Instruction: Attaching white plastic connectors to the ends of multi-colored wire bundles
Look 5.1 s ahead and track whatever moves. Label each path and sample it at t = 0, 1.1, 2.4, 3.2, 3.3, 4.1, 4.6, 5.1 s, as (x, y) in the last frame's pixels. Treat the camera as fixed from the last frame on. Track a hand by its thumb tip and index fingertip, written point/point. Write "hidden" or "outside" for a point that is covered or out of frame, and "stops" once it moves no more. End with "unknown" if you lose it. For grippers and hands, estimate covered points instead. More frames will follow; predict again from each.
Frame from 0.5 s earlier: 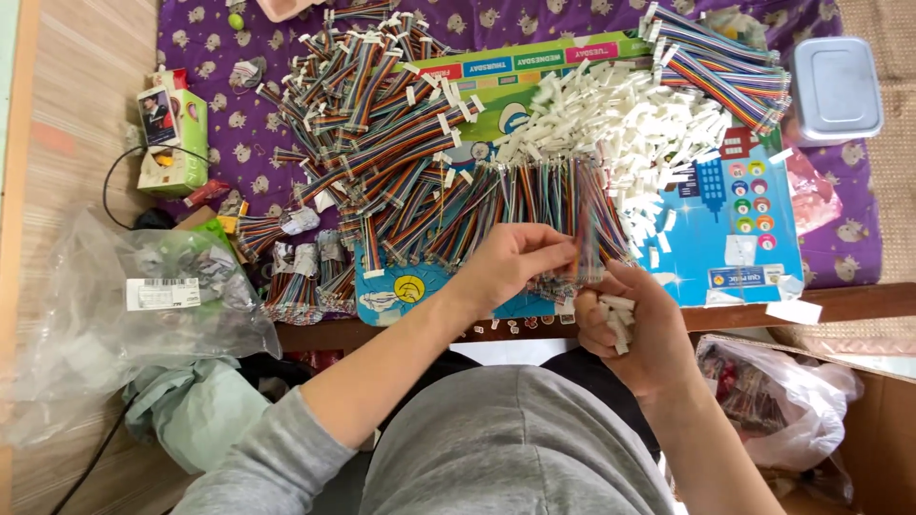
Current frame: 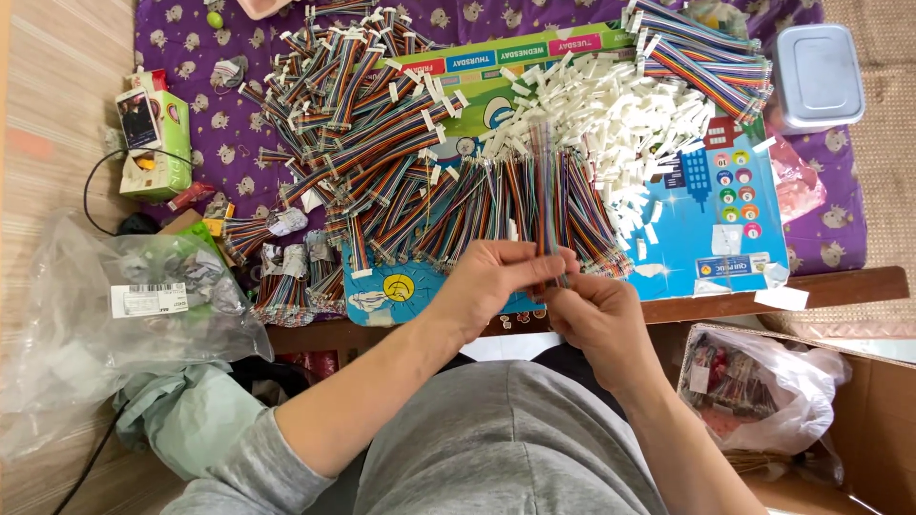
multi-colored wire bundle: (547, 207) (521, 282) (479, 314) (476, 323) (471, 326) (453, 333) (450, 333) (449, 319)
handful of white plastic connectors: hidden hidden (573, 298) (576, 325) (579, 324) (591, 330) (591, 336) (593, 319)
white plastic connector: hidden hidden hidden (532, 289) (535, 290) (542, 304) stops
left hand: (566, 261)/(574, 260) (558, 271)/(559, 279) (525, 282)/(529, 290) (527, 312)/(529, 318) (530, 315)/(530, 319) (520, 331)/(518, 336) (517, 330)/(516, 335) (513, 315)/(515, 321)
right hand: (549, 299)/(552, 317) (571, 225)/(556, 243) (556, 281)/(541, 257) (537, 303)/(526, 287) (544, 301)/(532, 285) (560, 311)/(543, 292) (553, 314)/(539, 297) (540, 313)/(533, 296)

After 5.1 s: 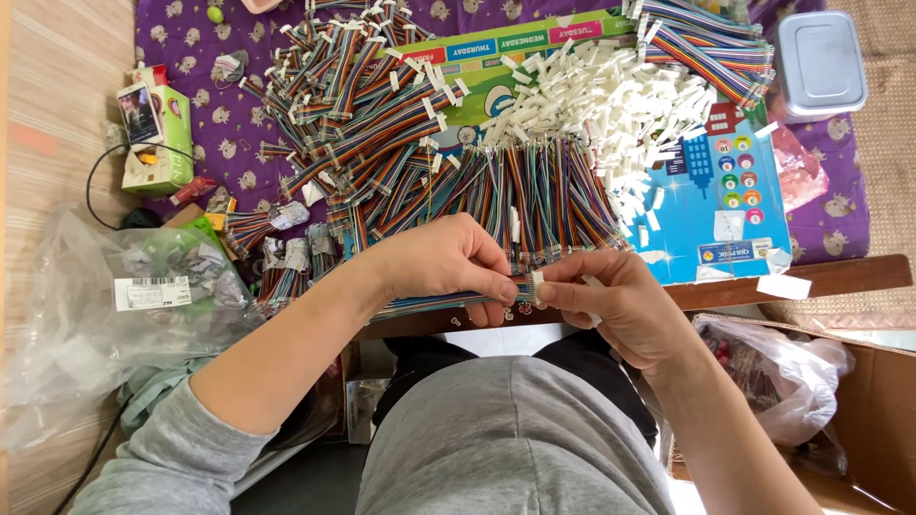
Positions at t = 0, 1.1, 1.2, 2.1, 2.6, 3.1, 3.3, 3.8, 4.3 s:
multi-colored wire bundle: (449, 300) (465, 287) (462, 290) (455, 305) (406, 130) stops
handful of white plastic connectors: (593, 300) (586, 285) (581, 281) (573, 302) (585, 259) (563, 255) hidden hidden hidden
multi-colored wire bundle: hidden hidden hidden hidden hidden hidden (552, 200) (510, 207) (518, 293)
left hand: (513, 297)/(515, 303) (512, 292)/(510, 314) (512, 285)/(506, 310) (513, 297)/(511, 325) (508, 203)/(514, 189) (520, 242)/(518, 255) (551, 248)/(558, 258) (539, 217)/(546, 230) (558, 263)/(565, 256)
right hand: (540, 295)/(533, 279) (536, 285)/(536, 273) (531, 279)/(532, 270) (526, 298)/(526, 289) (548, 251)/(566, 249) (537, 251)/(554, 251) (568, 253)/(562, 257) (539, 279)/(540, 291) (575, 215)/(562, 256)

